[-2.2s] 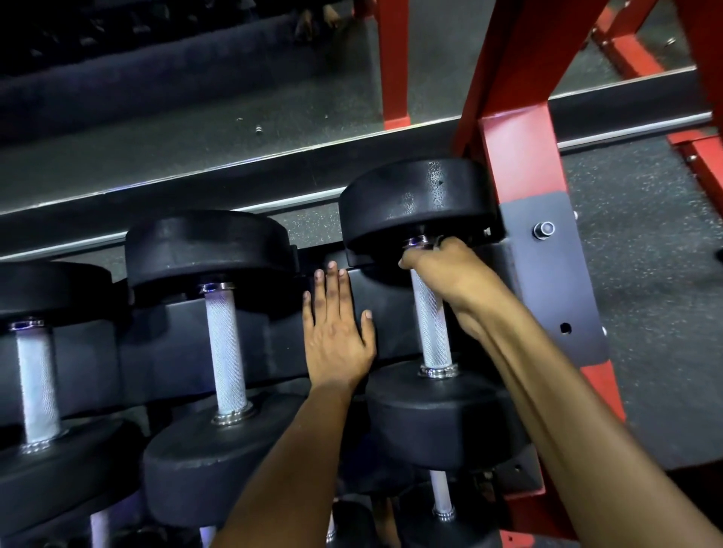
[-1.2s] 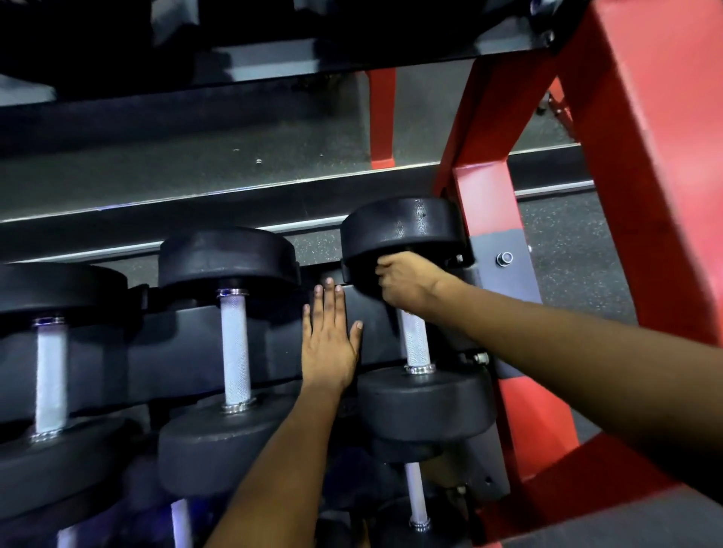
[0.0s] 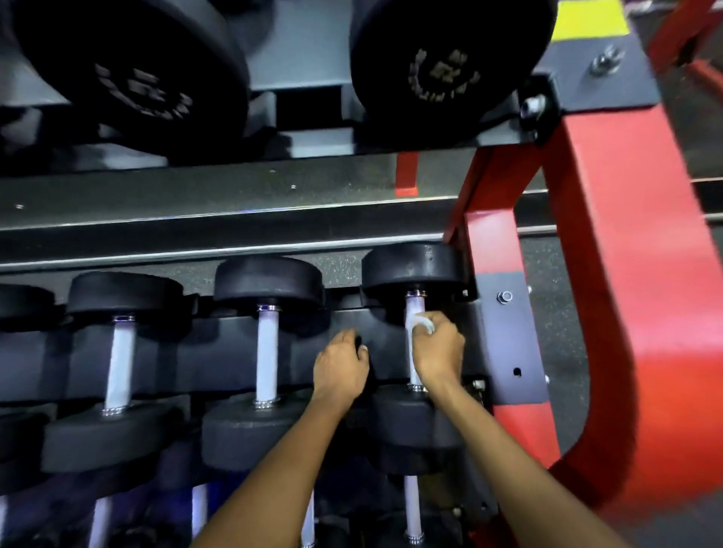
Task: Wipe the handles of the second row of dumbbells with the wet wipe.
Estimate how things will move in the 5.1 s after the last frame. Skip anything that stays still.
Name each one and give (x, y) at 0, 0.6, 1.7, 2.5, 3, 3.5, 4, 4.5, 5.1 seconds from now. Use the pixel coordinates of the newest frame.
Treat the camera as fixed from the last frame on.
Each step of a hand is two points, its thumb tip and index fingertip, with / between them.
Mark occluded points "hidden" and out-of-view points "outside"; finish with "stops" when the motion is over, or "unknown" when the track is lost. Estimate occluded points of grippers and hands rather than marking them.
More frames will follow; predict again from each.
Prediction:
white wet wipe: (421, 324) (295, 365) (250, 389) (278, 387) (293, 382) (308, 377) (277, 384) (283, 389) (280, 321)
left hand: (358, 342)/(349, 323) (193, 368)/(181, 350) (231, 351)/(218, 321) stops
right hand: (423, 327)/(416, 318) (300, 375)/(287, 364) (251, 402)/(252, 389) (262, 403)/(279, 394) (243, 381)/(246, 375) (297, 383)/(284, 382) (269, 407)/(262, 390) (285, 385)/(266, 372) (283, 342)/(272, 338)

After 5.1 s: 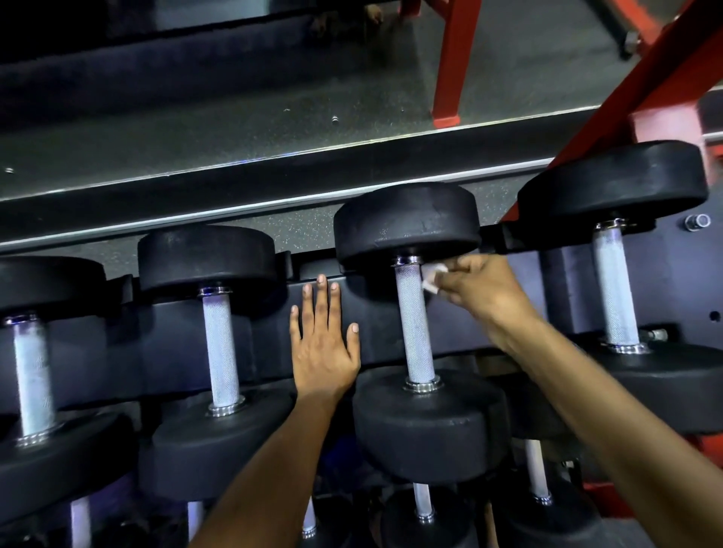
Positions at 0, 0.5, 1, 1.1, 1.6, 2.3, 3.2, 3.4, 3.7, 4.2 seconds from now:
white wet wipe: (433, 276) (442, 367) (431, 322) (423, 269) (427, 326) (394, 284) (449, 297) (461, 300) (481, 304) hidden
right hand: (435, 303)/(431, 299) (433, 379)/(430, 374) (425, 313)/(417, 305) (419, 281)/(410, 274) (436, 341)/(419, 338) (426, 324)/(405, 305) (390, 352)/(384, 346) (445, 373)/(400, 389) (489, 302)/(465, 297) (369, 278)/(381, 278)

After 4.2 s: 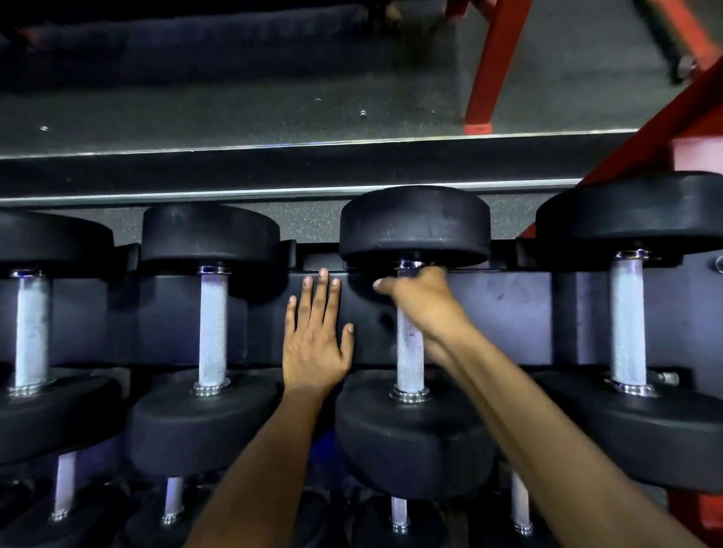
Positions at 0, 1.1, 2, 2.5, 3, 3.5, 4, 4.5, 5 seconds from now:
white wet wipe: hidden hidden hidden hidden (432, 272) (423, 298) (413, 323) (403, 352) (271, 363)
left hand: (344, 323)/(325, 280) (344, 323)/(327, 279) (344, 322)/(327, 279) (344, 322)/(328, 279) (345, 322)/(327, 279) (344, 323)/(326, 279) (344, 322)/(327, 278) (337, 333)/(327, 299) (157, 362)/(159, 335)
right hand: (369, 277)/(383, 279) (444, 286)/(403, 278) (424, 286)/(413, 275) (367, 276)/(409, 272) (417, 267)/(422, 275) (417, 292)/(413, 291) (403, 350)/(397, 342) (432, 344)/(395, 328) (282, 364)/(274, 352)

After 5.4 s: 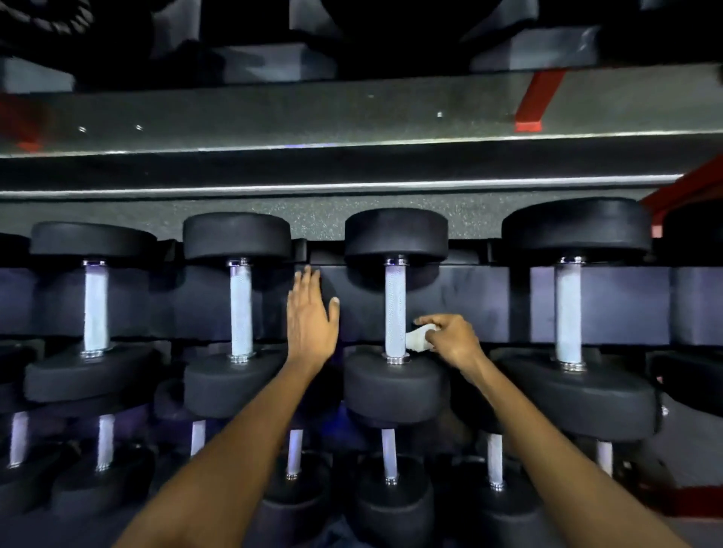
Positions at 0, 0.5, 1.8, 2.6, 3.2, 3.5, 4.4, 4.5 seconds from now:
white wet wipe: (419, 338) (379, 346) (371, 358) (379, 340) hidden hidden (380, 337) (381, 318)
left hand: (333, 296)/(316, 270) (347, 293)/(327, 263) stops
right hand: (430, 339)/(409, 327) (406, 353)/(386, 349) (379, 352)/(383, 352) (391, 362)/(378, 345) (356, 333)/(353, 321) (358, 340)/(355, 320) (399, 336)/(386, 332) (402, 324)/(387, 321)

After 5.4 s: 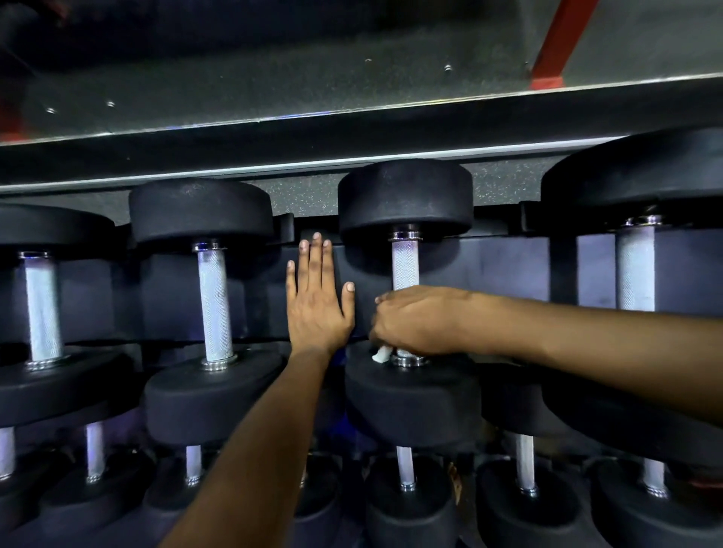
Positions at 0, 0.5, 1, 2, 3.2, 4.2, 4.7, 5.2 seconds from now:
white wet wipe: (383, 354) (397, 340) (402, 261) (429, 259) (422, 345) (426, 254) (428, 251) (430, 249)
right hand: (389, 330)/(389, 336) (416, 364)/(416, 348) (422, 309)/(401, 288) (426, 287)/(414, 275) (416, 327)/(408, 330) (416, 247)/(409, 247) (352, 257)/(395, 251) (365, 247)/(382, 243)

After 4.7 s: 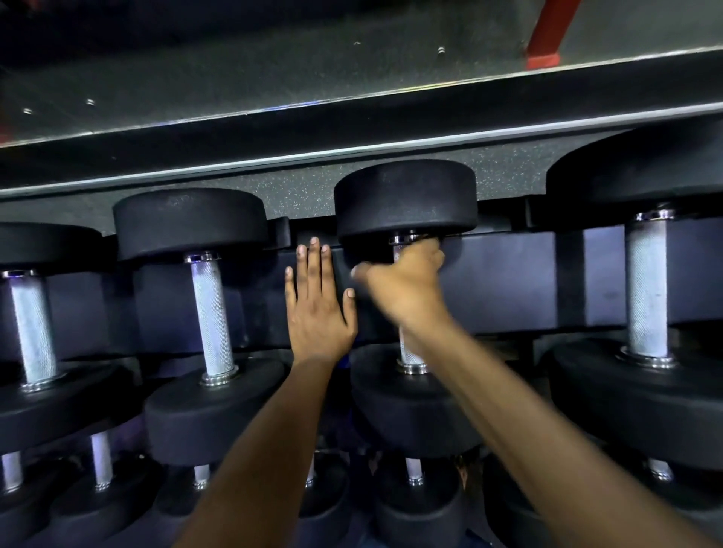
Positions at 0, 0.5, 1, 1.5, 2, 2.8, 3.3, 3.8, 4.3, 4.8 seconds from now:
white wet wipe: (431, 254) (433, 252) (435, 249) hidden hidden (430, 253) (389, 255) (397, 253) (404, 251) (412, 249)
right hand: (352, 263)/(396, 253) (365, 254)/(384, 249) (411, 249)/(427, 247) (436, 256)/(397, 250) (428, 263)/(392, 254) (441, 267)/(443, 248) (409, 259)/(413, 249) (379, 267)/(384, 279) (398, 265)/(402, 268) (451, 265)/(421, 247)

